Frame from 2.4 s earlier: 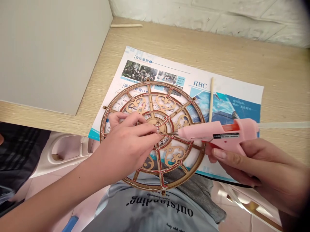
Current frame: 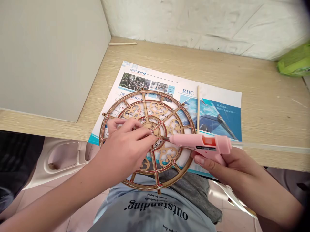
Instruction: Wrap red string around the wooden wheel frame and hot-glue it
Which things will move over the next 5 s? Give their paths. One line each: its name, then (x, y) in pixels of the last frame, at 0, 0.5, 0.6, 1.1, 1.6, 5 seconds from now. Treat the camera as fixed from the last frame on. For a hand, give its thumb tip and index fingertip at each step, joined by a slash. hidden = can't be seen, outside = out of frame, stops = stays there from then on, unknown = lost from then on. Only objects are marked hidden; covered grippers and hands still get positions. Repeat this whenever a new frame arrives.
pink hot glue gun: (206, 146) (226, 145) (231, 147) (235, 156) (220, 159) (214, 161)
left hand: (146, 140)/(155, 143) (152, 141)/(163, 143) (153, 141)/(164, 143) (158, 141)/(165, 142) (152, 142)/(165, 145) (146, 139)/(145, 134)
right hand: (196, 161)/(179, 141) (202, 155)/(186, 137) (205, 156)/(192, 140) (208, 164)/(189, 148) (200, 165)/(184, 149) (195, 166)/(183, 157)

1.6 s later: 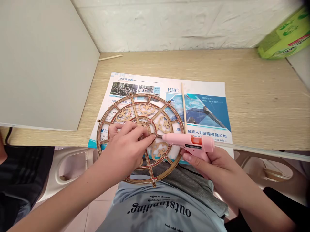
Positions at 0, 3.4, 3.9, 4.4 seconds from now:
pink hot glue gun: (193, 144) (182, 145) (222, 123) hidden
left hand: (141, 139)/(153, 140) (134, 137)/(135, 133) (139, 134)/(138, 139) (140, 133)/(138, 140)
right hand: (182, 153)/(171, 142) (175, 154)/(169, 149) (206, 128)/(208, 146) unknown

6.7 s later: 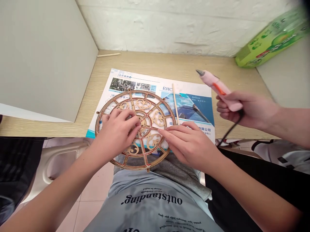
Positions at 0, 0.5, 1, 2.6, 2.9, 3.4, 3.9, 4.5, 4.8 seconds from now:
round wooden wheel frame with red string: (136, 126) (136, 126) (136, 126) (134, 127) (133, 129) (130, 128) (131, 128) (130, 128) (129, 130)
right hand: (167, 138)/(159, 131) (168, 127)/(167, 127) (166, 129)/(165, 130) (150, 128)/(151, 130) (132, 126)/(133, 129) (131, 129)/(132, 132) (135, 129)/(134, 132) (127, 135)/(123, 120) (119, 133)/(117, 136)

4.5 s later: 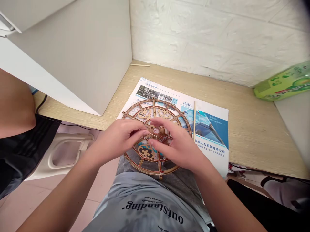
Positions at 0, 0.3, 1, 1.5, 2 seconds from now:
left hand: (145, 130)/(144, 137) (148, 130)/(148, 136) (146, 131)/(146, 135) (147, 132)/(149, 136) (106, 138)/(109, 151)
right hand: (152, 138)/(149, 123) (148, 134)/(144, 137) (150, 133)/(149, 136) (150, 135)/(148, 136) (162, 133)/(160, 137)

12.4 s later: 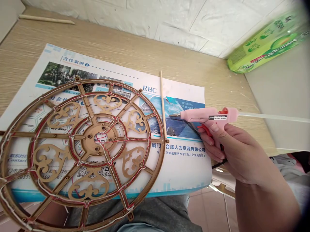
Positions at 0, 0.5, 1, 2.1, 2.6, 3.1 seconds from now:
round wooden wheel frame with red string: (96, 140) (96, 140) (96, 140) (96, 140) (99, 141) (103, 149)
pink hot glue gun: (212, 119) (228, 118) (254, 132) (240, 153) (246, 132) (194, 131)
right hand: (209, 122)/(206, 140) (213, 127)/(201, 138) (245, 147)/(217, 146) (244, 166)/(251, 194) (238, 142)/(255, 187) (188, 145)/(213, 175)

